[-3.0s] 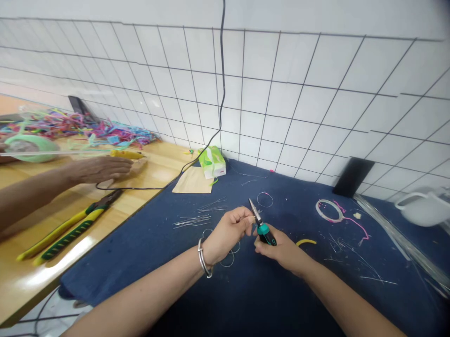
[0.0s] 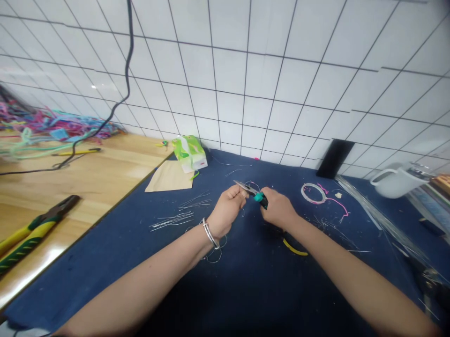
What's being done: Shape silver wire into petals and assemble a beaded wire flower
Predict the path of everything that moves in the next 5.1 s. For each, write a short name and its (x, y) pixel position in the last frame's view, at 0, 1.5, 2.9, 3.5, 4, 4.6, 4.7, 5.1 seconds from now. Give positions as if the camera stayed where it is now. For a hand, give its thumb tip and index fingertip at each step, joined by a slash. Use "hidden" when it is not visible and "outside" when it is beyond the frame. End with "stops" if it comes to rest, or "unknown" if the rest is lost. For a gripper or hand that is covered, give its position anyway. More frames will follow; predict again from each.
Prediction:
teal-handled needle-nose pliers: (258, 197) (253, 200) (256, 205) (258, 208) (259, 206) (261, 209) (261, 209) (293, 187)
small bunch of short silver wires: (247, 192) (246, 195) (251, 197) (252, 201) (253, 199) (254, 200) stops
left hand: (249, 191)/(249, 197) (247, 194)/(248, 200) (250, 194)/(248, 202) (253, 197)/(250, 206) (254, 197)/(251, 204) (254, 200)/(253, 207) stops
right hand: (262, 208)/(259, 199) (250, 216)/(249, 209) (253, 228)/(248, 220) (256, 233)/(251, 215) (255, 226)/(254, 215) (254, 229)/(252, 226) (257, 226)/(255, 222) (291, 198)/(292, 189)

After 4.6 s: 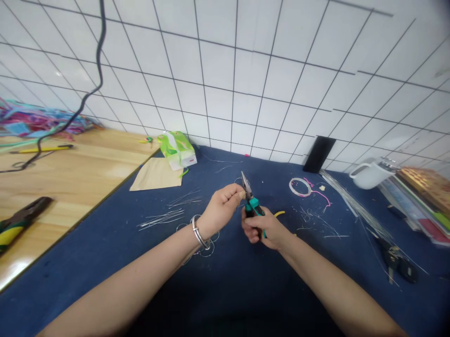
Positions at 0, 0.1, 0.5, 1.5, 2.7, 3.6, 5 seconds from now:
teal-handled needle-nose pliers: (252, 201) (252, 202) (281, 181) (295, 194) (269, 177) stops
small bunch of short silver wires: (245, 194) (245, 194) (244, 196) (243, 191) (247, 199) (246, 204) (254, 198)
left hand: (245, 193)/(244, 200) (246, 195)/(245, 202) (244, 194)/(246, 201) (239, 190)/(243, 190) (251, 199)/(253, 196) (243, 209)/(247, 208) (251, 203)/(251, 213)
right hand: (245, 221)/(244, 218) (248, 218)/(246, 215) (280, 191)/(280, 183) (297, 202)/(300, 187) (252, 200)/(248, 203) (256, 198)/(254, 203) (256, 197)/(250, 200)

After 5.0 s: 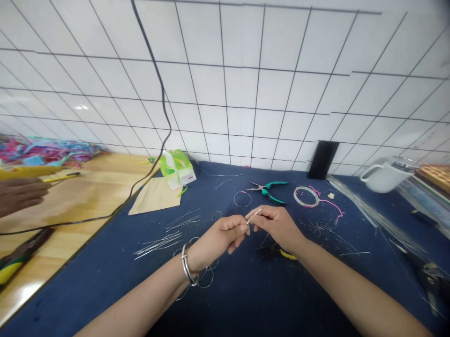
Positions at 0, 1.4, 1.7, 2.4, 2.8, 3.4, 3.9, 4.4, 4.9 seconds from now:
small bunch of short silver wires: (251, 218) (250, 215) (247, 219) (250, 219) (250, 220) (253, 227) (256, 228) (250, 222) (248, 225)
left hand: (248, 225)/(249, 236) (240, 223)/(250, 219) (241, 230)/(245, 227) (247, 227)/(250, 227) (247, 226)/(249, 232) (251, 234)/(252, 241) (252, 239)/(253, 245) (235, 225)/(240, 229) (229, 227)/(234, 231)
right hand: (253, 217)/(248, 221) (262, 205)/(259, 210) (259, 208)/(256, 214) (257, 212)/(254, 218) (256, 215)/(253, 213) (257, 219)/(252, 213) (259, 218)/(261, 221) (265, 222)/(263, 226) (260, 226)/(260, 230)

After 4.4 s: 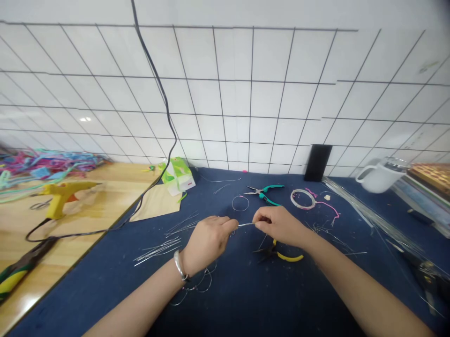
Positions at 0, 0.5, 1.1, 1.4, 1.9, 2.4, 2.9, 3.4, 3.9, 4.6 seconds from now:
small bunch of short silver wires: (245, 225) (244, 228) (241, 228) (240, 230) (242, 227) (240, 229) (244, 229) (148, 249) (156, 247) hidden
left hand: (231, 228)/(236, 232) (226, 231)/(231, 234) (223, 231)/(230, 233) (224, 233)/(230, 236) (231, 229)/(232, 233) (225, 233)/(230, 232) (226, 235)/(233, 236) (128, 266)/(137, 259) (142, 255)/(151, 251) (152, 251)/(155, 244)
right hand: (260, 224)/(258, 228) (255, 228)/(255, 233) (251, 228)/(250, 235) (252, 231)/(251, 236) (251, 225)/(253, 227) (253, 231)/(257, 235) (254, 227)/(259, 229) (225, 273)/(224, 267) (223, 300)/(214, 309) (222, 295)/(210, 305)

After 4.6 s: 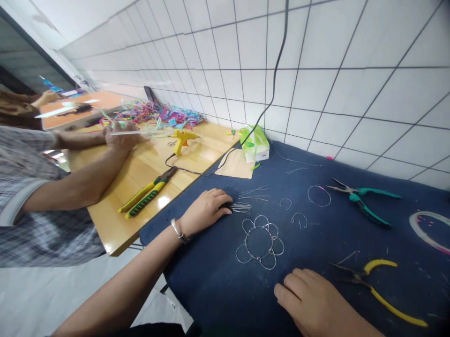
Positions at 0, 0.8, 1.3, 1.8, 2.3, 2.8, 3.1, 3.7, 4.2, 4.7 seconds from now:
bundle of straight silver wire pieces: (239, 207) (229, 195) (227, 197) (264, 192) (262, 193) (263, 193) (264, 189) (249, 179) (254, 183) (378, 265)
left hand: (231, 210)/(234, 204) (227, 197)/(229, 197) (227, 200)/(231, 205) (251, 196)/(257, 196) (253, 197)/(255, 192) (252, 195)/(252, 197) (252, 192)/(253, 194) (251, 186)/(253, 188) (256, 188)/(259, 192) (364, 278)/(369, 301)
right hand: (293, 297)/(278, 296) (294, 300)/(280, 298) (293, 298)/(279, 297) (295, 301)/(282, 298) (298, 303)/(285, 300) (297, 303)/(283, 298) (297, 303)/(282, 299) (296, 302)/(282, 297) (299, 285)/(290, 289) (366, 263)/(343, 247)

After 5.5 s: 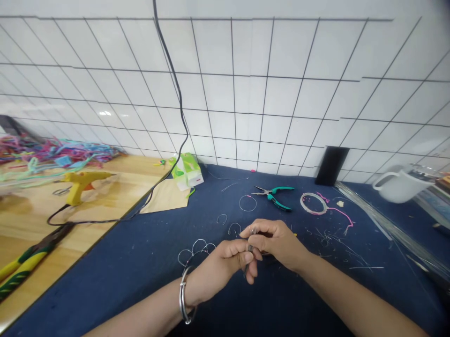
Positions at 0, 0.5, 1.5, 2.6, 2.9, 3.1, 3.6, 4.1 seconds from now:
bundle of straight silver wire pieces: (250, 247) (247, 257) (239, 239) (166, 223) (160, 224) (162, 223) (163, 229) (160, 222)
left hand: (256, 253)/(261, 264) (252, 247)/(260, 253) (229, 227)/(244, 230) (175, 224)/(182, 228) (166, 224)/(173, 238) (165, 226)/(175, 234) (165, 226)/(179, 228) (169, 227)/(178, 227)
right hand: (250, 239)/(245, 240) (252, 233)/(252, 239) (244, 237)/(241, 239) (163, 218)/(162, 222) (160, 215)/(158, 221) (162, 213)/(159, 214) (166, 210)/(168, 214) (160, 219)/(155, 224)

